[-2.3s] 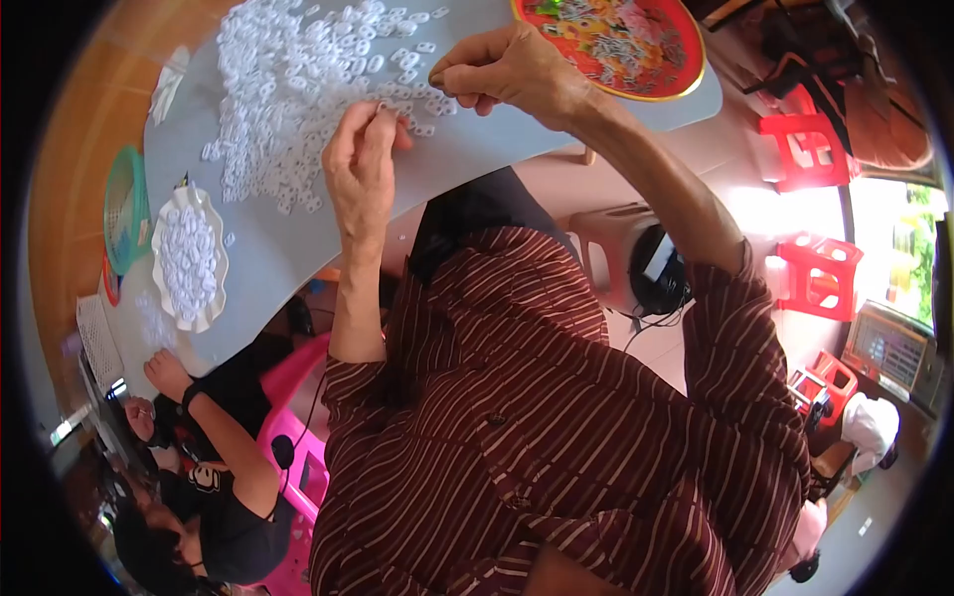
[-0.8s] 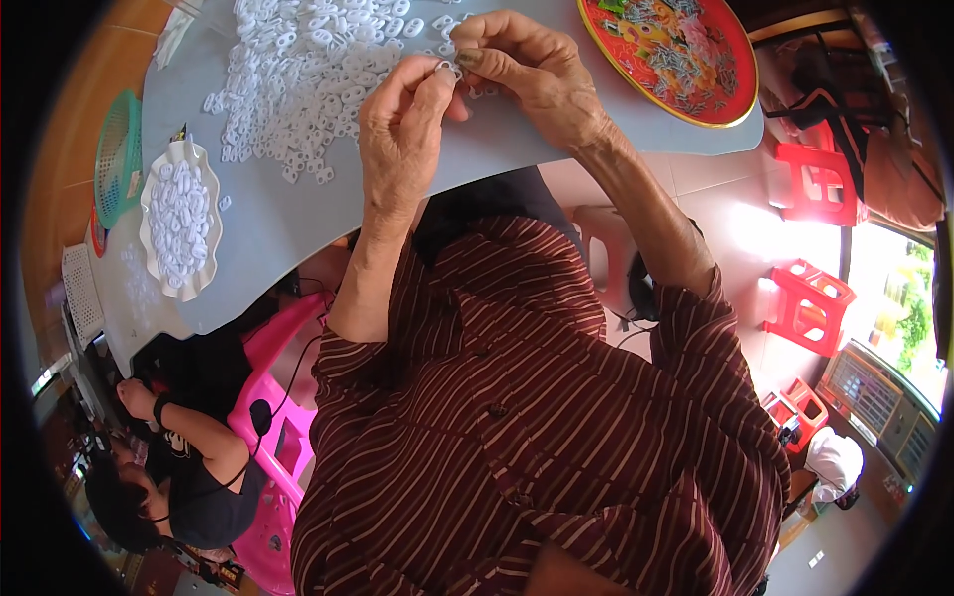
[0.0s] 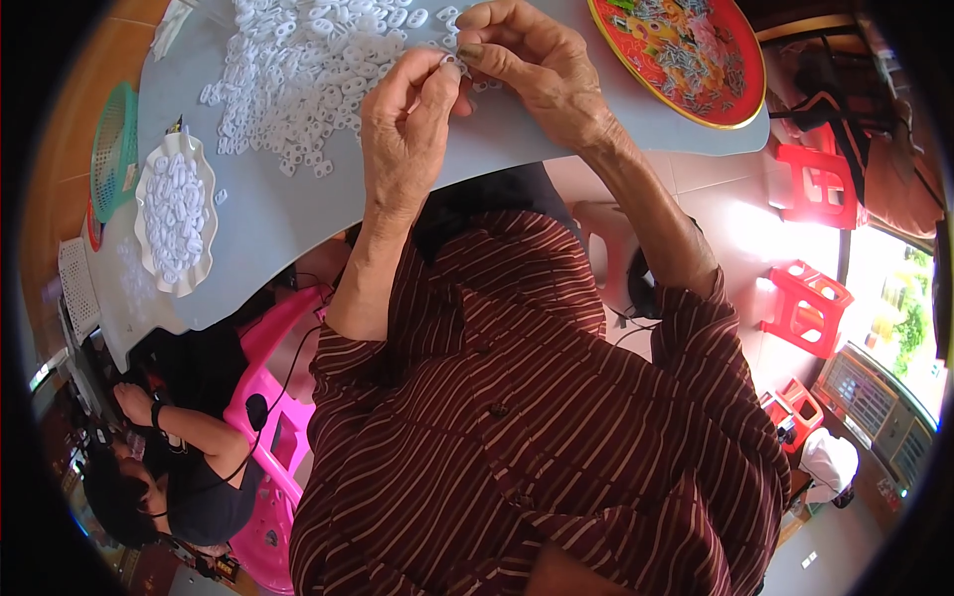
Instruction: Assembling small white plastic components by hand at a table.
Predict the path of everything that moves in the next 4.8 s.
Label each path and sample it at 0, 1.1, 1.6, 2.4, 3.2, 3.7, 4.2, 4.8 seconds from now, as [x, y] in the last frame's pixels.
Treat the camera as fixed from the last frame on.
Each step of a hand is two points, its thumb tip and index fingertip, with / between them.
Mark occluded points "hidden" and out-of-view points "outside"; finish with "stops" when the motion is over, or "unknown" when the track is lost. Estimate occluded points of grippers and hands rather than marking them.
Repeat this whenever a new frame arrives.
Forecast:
small white plastic piece: hidden hidden hidden hidden hidden [440, 17] [460, 33] [441, 30]
left hand: [452, 67]/[459, 71] [454, 74]/[452, 80] [457, 79]/[466, 84] [406, 33]/[414, 35] [407, 22]/[414, 11] [429, 23]/[436, 24] [448, 35]/[457, 26] [423, 32]/[431, 15]
right hand: [469, 56]/[462, 30] [463, 49]/[458, 61] [458, 59]/[457, 56] [464, 56]/[460, 55] [483, 45]/[472, 47] [500, 29]/[486, 23] [486, 35]/[476, 25] [489, 32]/[477, 19]

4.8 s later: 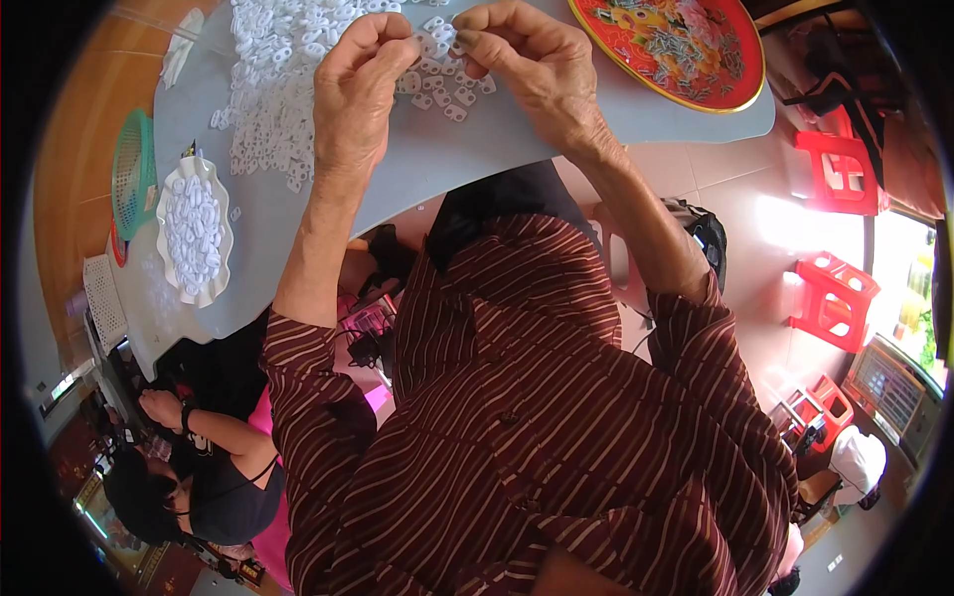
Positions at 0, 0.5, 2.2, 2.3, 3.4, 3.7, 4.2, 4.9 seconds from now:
small white plastic piece: [425, 43] [434, 45] [440, 53] [441, 54] [451, 49] [438, 56] hidden hidden
left hand: [407, 47]/[413, 29] [402, 35]/[417, 22] [424, 43]/[428, 58] [423, 44]/[427, 59] [429, 48]/[436, 73] [424, 69]/[433, 90] [316, 106]/[334, 108] [343, 105]/[362, 110]
right hand: [469, 40]/[457, 28] [456, 56]/[449, 36] [444, 78]/[443, 40] [443, 79]/[443, 45] [456, 58]/[454, 48] [458, 51]/[450, 46] outside [416, 41]/[410, 32]

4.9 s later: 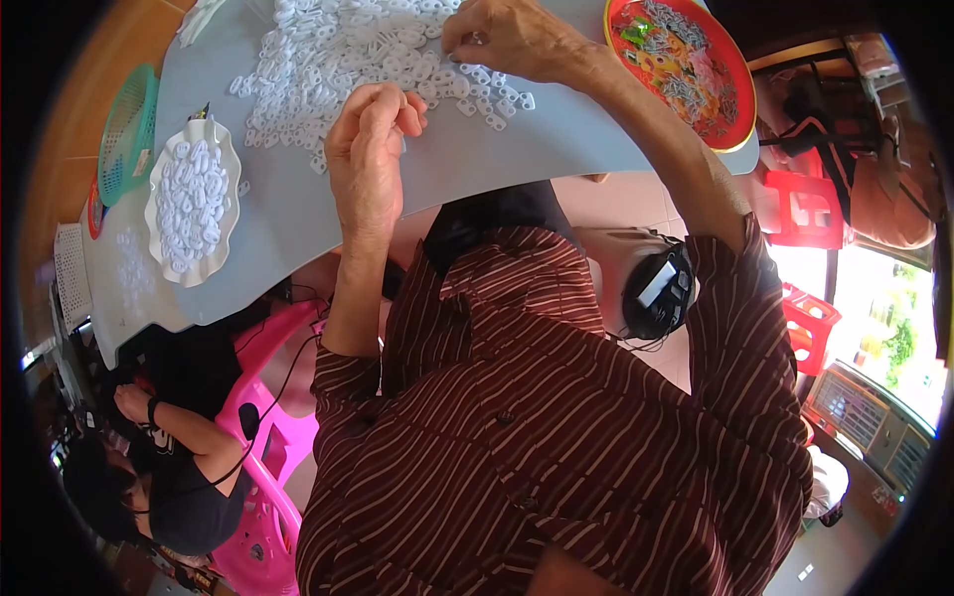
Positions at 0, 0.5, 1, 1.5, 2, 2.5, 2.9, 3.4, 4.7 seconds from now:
small white plastic piece: hidden hidden hidden [453, 50] [450, 48] [462, 58] [453, 75] [469, 85] [475, 88]
left hand: [390, 93]/[406, 101] [406, 95]/[420, 103] [419, 94]/[432, 106] [440, 72]/[448, 81] [457, 57]/[469, 55] [457, 60]/[477, 59] [445, 80]/[457, 81] [465, 83]/[474, 85] [465, 83]/[475, 91]
right hand: [457, 48]/[451, 38] [464, 35]/[458, 31] [467, 36]/[474, 41] [468, 42]/[458, 38] [464, 39]/[462, 25] [479, 57]/[472, 43] outside [636, 49]/[651, 51] [493, 79]/[481, 78]

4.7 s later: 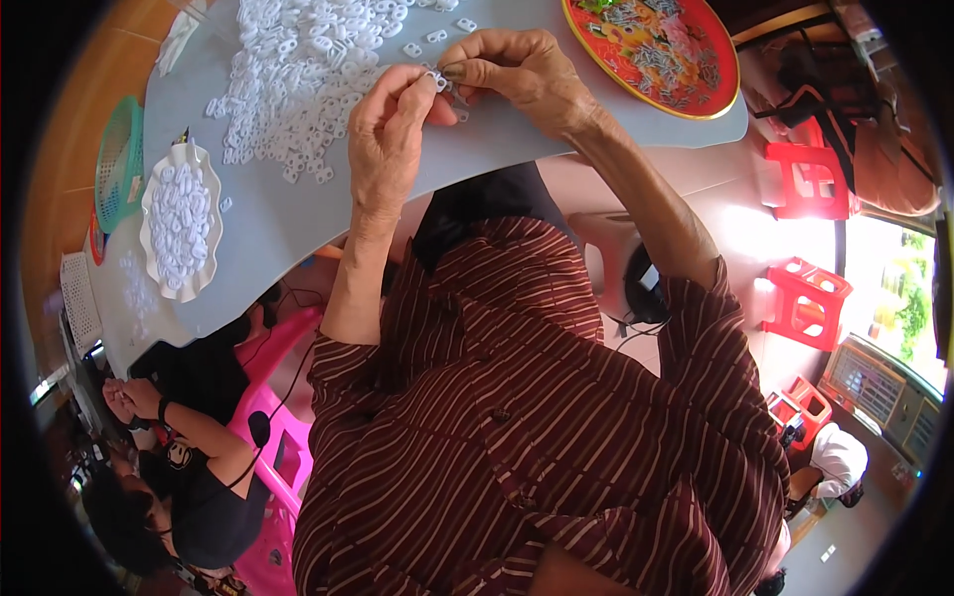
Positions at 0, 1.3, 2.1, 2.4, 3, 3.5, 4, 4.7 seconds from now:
left hand: [425, 78]/[438, 84] [444, 84]/[446, 93] [453, 77]/[455, 77] [451, 87]/[455, 94] [438, 94]/[439, 90] [380, 83]/[377, 68] [450, 72]/[441, 65] [426, 46]/[438, 59]
right hand: [452, 69]/[442, 70] [457, 63]/[452, 57] [458, 56]/[459, 69] [458, 66]/[458, 76] [454, 74]/[457, 78] [449, 76]/[451, 76] [466, 54]/[456, 56] [470, 49]/[456, 48]

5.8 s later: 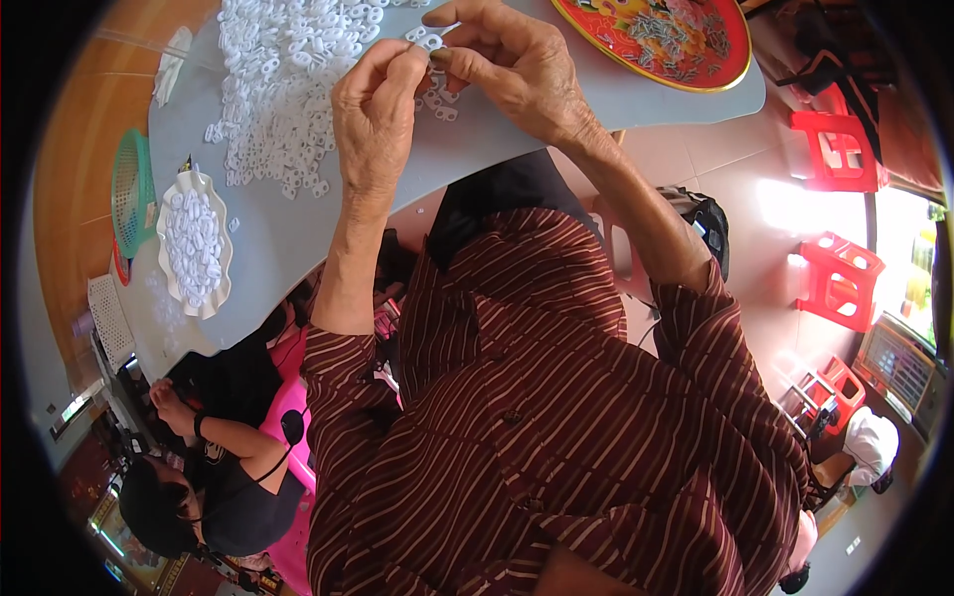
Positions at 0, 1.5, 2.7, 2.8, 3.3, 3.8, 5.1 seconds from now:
small white plastic piece: [431, 43] [437, 65] [432, 55] [426, 58] [434, 67] [441, 72] hidden
left hand: [416, 50]/[423, 63] [412, 67]/[414, 81] [404, 63]/[406, 74] [402, 62]/[405, 73] [411, 67]/[411, 73] [422, 69]/[425, 77] [443, 112]/[450, 127]
right hand: [452, 60]/[435, 23] [434, 85]/[434, 61] [434, 84]/[423, 52] [431, 87]/[423, 52] [427, 99]/[427, 63] [433, 98]/[437, 64] outside

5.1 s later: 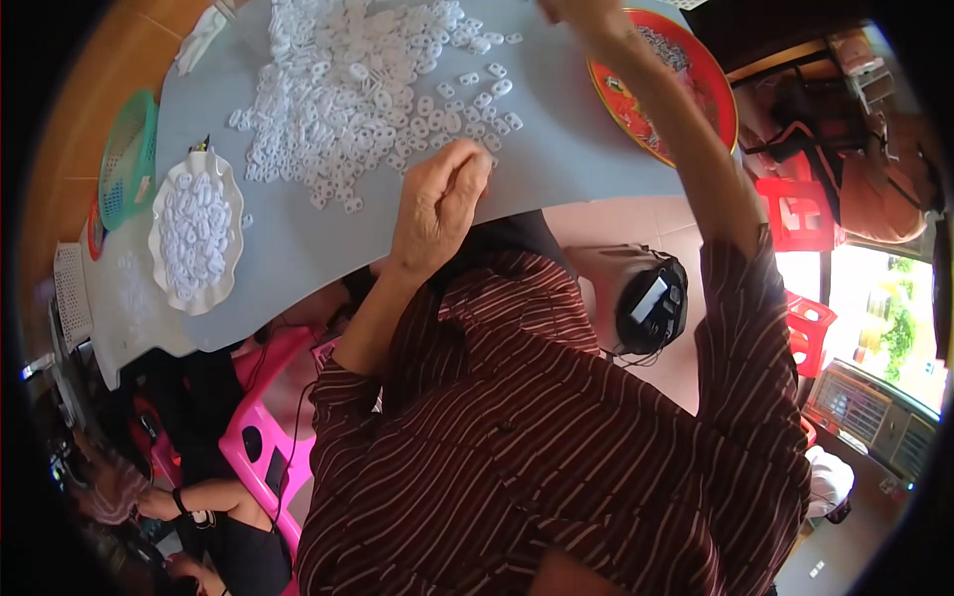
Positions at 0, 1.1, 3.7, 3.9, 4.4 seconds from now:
small white plastic piece: hidden [442, 105] [468, 141] [466, 134] [464, 131]
left hand: [482, 160]/[481, 173] [449, 109]/[454, 124] [460, 145]/[464, 154] [462, 137]/[469, 148] [465, 133]/[469, 146]
right hand: outside [445, 97]/[439, 90] [631, 78]/[639, 72] [540, 103]/[534, 97] [483, 115]/[472, 101]

